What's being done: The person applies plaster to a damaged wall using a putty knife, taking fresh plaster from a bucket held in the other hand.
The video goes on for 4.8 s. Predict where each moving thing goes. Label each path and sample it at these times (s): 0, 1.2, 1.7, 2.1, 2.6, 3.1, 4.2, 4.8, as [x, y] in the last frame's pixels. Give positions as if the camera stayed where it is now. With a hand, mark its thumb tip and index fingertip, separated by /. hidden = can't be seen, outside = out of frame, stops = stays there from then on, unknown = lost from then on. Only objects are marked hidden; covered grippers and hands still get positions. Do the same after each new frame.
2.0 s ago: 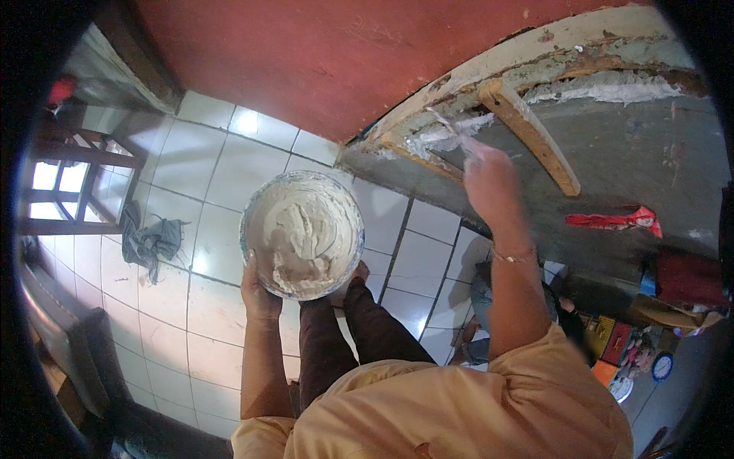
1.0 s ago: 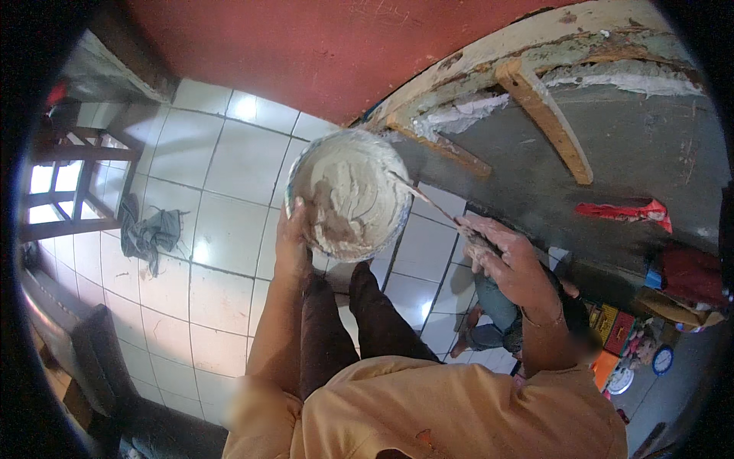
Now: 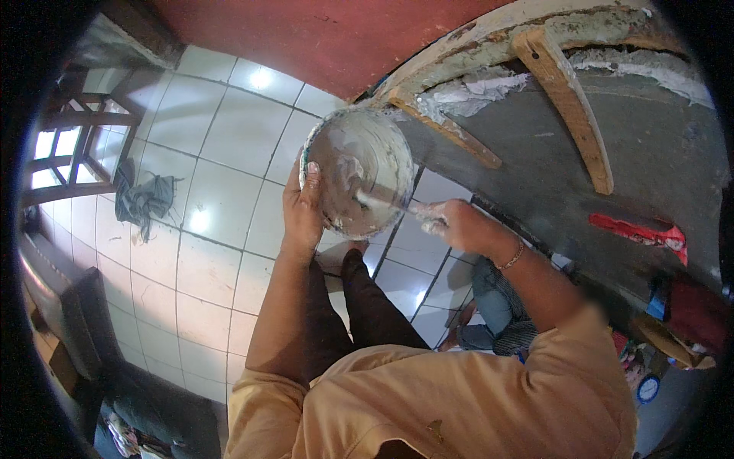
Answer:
round plaster bucket: [357, 173] [395, 162] [400, 158] [397, 158] [381, 172] [375, 171] [398, 163] [382, 176]
plaster-covered putty knife: [396, 207] [460, 190] [475, 182] [494, 129] [476, 110] [484, 120] [494, 109] [480, 112]
left hand: [312, 164]/[316, 151] [345, 163]/[354, 157] [352, 160]/[359, 155] [349, 162]/[354, 156] [335, 178]/[343, 172] [328, 179]/[337, 172] [360, 161]/[364, 156] [342, 177]/[346, 169]
right hand: [428, 224]/[415, 209] [476, 203]/[454, 212] [487, 190]/[462, 205] [502, 161]/[499, 150] [489, 134]/[496, 120] [495, 148]/[503, 134] [514, 139]/[514, 119] [498, 135]/[498, 118]

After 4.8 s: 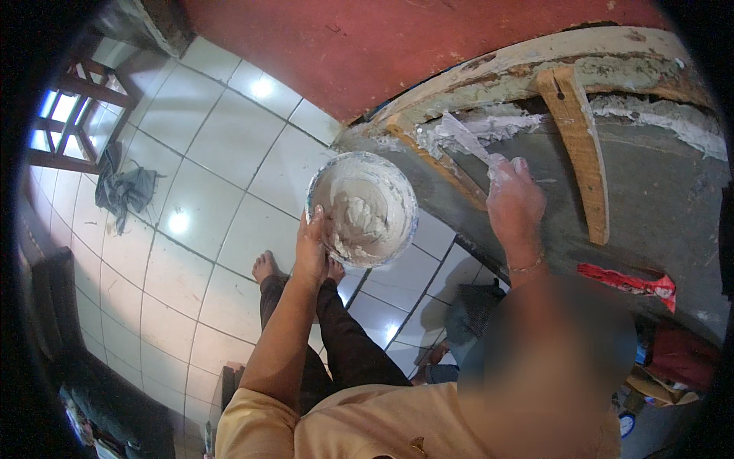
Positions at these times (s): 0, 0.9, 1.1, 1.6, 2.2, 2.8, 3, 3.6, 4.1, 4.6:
round plaster bucket: [362, 210] [355, 208] [361, 209] [357, 209] [358, 211] [356, 212] [357, 213] [347, 221] [334, 217] [326, 224]
plaster-covered putty knife: [481, 151] [502, 168] [491, 155] [505, 166] [547, 167] [537, 171] [529, 161] [434, 165] [465, 157] [442, 174]
left hand: [318, 206]/[325, 197] [310, 208]/[318, 200] [315, 206]/[323, 199] [313, 207]/[321, 200] [314, 208]/[320, 201] [312, 208]/[319, 203] [313, 208]/[320, 202] [305, 220]/[308, 213] [290, 218]/[301, 213] [285, 222]/[294, 215]
right hand: [497, 179]/[499, 160] [517, 204]/[521, 183] [518, 187]/[514, 167] [519, 205]/[522, 180] [539, 204]/[548, 180] [539, 203]/[548, 178] [534, 195]/[543, 169] [429, 185]/[439, 173] [455, 164]/[460, 159] [430, 183]/[433, 177]

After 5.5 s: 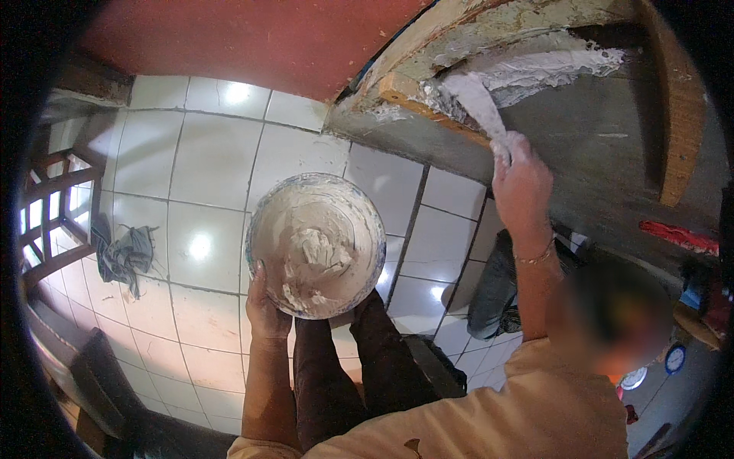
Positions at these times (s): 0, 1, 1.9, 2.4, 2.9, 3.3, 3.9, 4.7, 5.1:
round plaster bucket: [315, 246] [326, 247] [328, 244] [330, 245] [335, 245] [335, 246] [339, 245] [346, 224] [348, 230]
plaster-covered putty knife: [492, 124] [516, 140] [518, 138] [519, 147] [491, 172] [415, 249] [387, 220] [385, 231] [380, 209]
left hand: [257, 266]/[274, 247] [267, 263]/[284, 246] [262, 263]/[285, 244] [260, 264]/[285, 243] [269, 266]/[291, 244] [268, 255]/[284, 230] [283, 251]/[285, 223] [281, 249]/[291, 223] [293, 247]/[295, 226]
right hand: [496, 157]/[506, 141] [519, 173]/[531, 154] [523, 173]/[533, 155] [526, 178]/[533, 162] [496, 211]/[501, 186] [463, 266]/[451, 236] [430, 235]/[420, 222] [432, 257]/[421, 239] [409, 236]/[403, 217]

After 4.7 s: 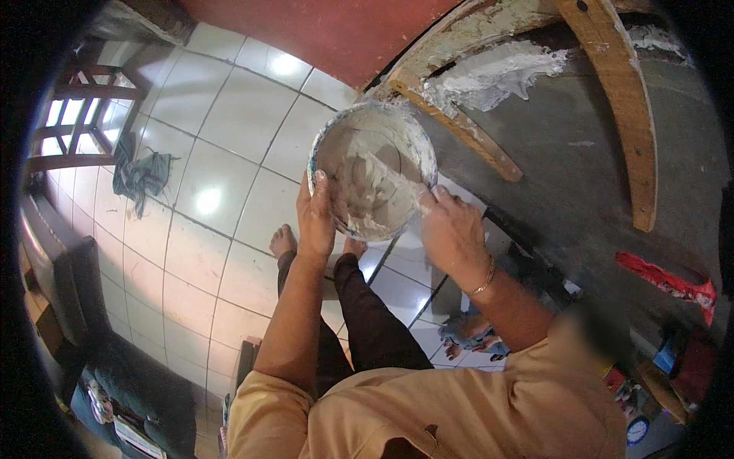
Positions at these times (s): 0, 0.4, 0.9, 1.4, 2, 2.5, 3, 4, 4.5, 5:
round plaster bucket: [373, 172] [373, 177] [373, 186] [357, 171] [346, 159] [362, 147] [358, 161] [256, 215] stops
plaster-covered putty knife: [401, 184] [401, 167] [389, 168] [392, 155] [403, 186] [427, 175] [464, 131] [376, 93] [391, 71] [367, 67]
left hand: [320, 174]/[328, 164] [330, 175]/[330, 167] [328, 178]/[332, 166] [307, 172]/[315, 162] [289, 163]/[300, 154] [299, 158]/[318, 149] [304, 170]/[316, 165] [208, 230]/[220, 216] stops
right hand: [432, 211]/[426, 196] [418, 191]/[417, 177] [408, 199]/[405, 184] [416, 187]/[414, 174] [423, 207]/[422, 189] [437, 206]/[440, 179] [466, 158]/[472, 136] [352, 86]/[387, 80] [350, 56]/[375, 61] [311, 62]/[367, 57]

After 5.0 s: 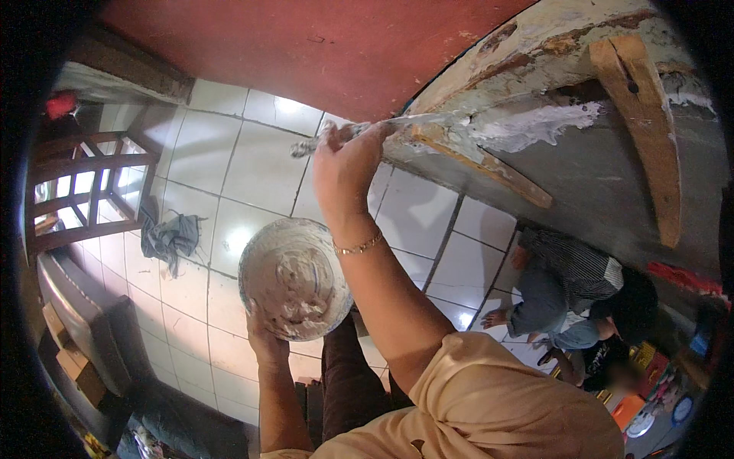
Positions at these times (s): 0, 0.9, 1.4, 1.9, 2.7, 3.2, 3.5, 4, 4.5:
round plaster bucket: [296, 279] [304, 280] [318, 283] [314, 283] [308, 284] [310, 284] stops
plaster-covered putty knife: [388, 126] [470, 214] [502, 168] [522, 138] [553, 162] [477, 195] [509, 159] [481, 165] [490, 165]
left hand: [251, 302]/[261, 284] [256, 305]/[265, 286] [267, 308]/[279, 288] stops
right hand: [329, 129]/[385, 113] [495, 241]/[491, 218] [532, 192]/[531, 184] [563, 160]/[559, 151] [576, 189]/[572, 177] [497, 214]/[496, 217] [528, 188]/[523, 176] [506, 187]/[505, 177] [519, 183]/[516, 172]

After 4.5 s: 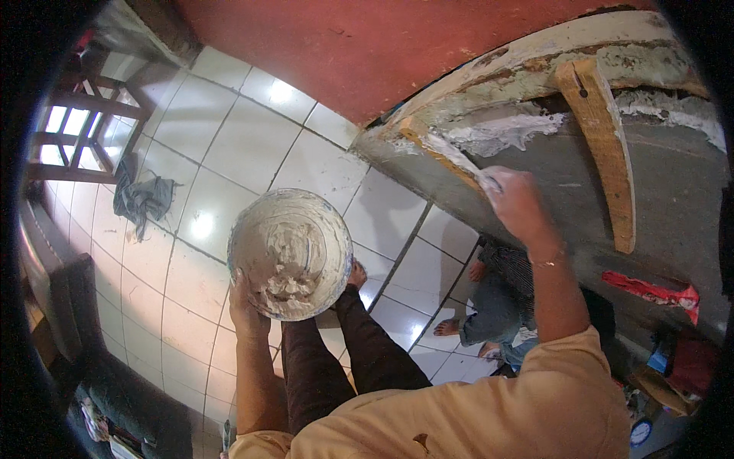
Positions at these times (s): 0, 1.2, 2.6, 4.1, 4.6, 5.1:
round plaster bucket: [290, 255] [355, 302] [392, 259] [408, 204] stops
plaster-covered putty knife: [469, 166] [436, 255] [451, 313] [501, 222] [518, 170] [522, 174]
left hand: [238, 272]/[252, 255] [281, 292]/[288, 241] [309, 263]/[324, 234] [352, 192]/[364, 184] [347, 201]/[360, 194] [349, 199]/[364, 191]
right hand: [492, 184]/[490, 175] [494, 264]/[480, 253] [470, 338]/[466, 309] [502, 252]/[511, 229] [514, 211]/[522, 194] [521, 201]/[510, 189]

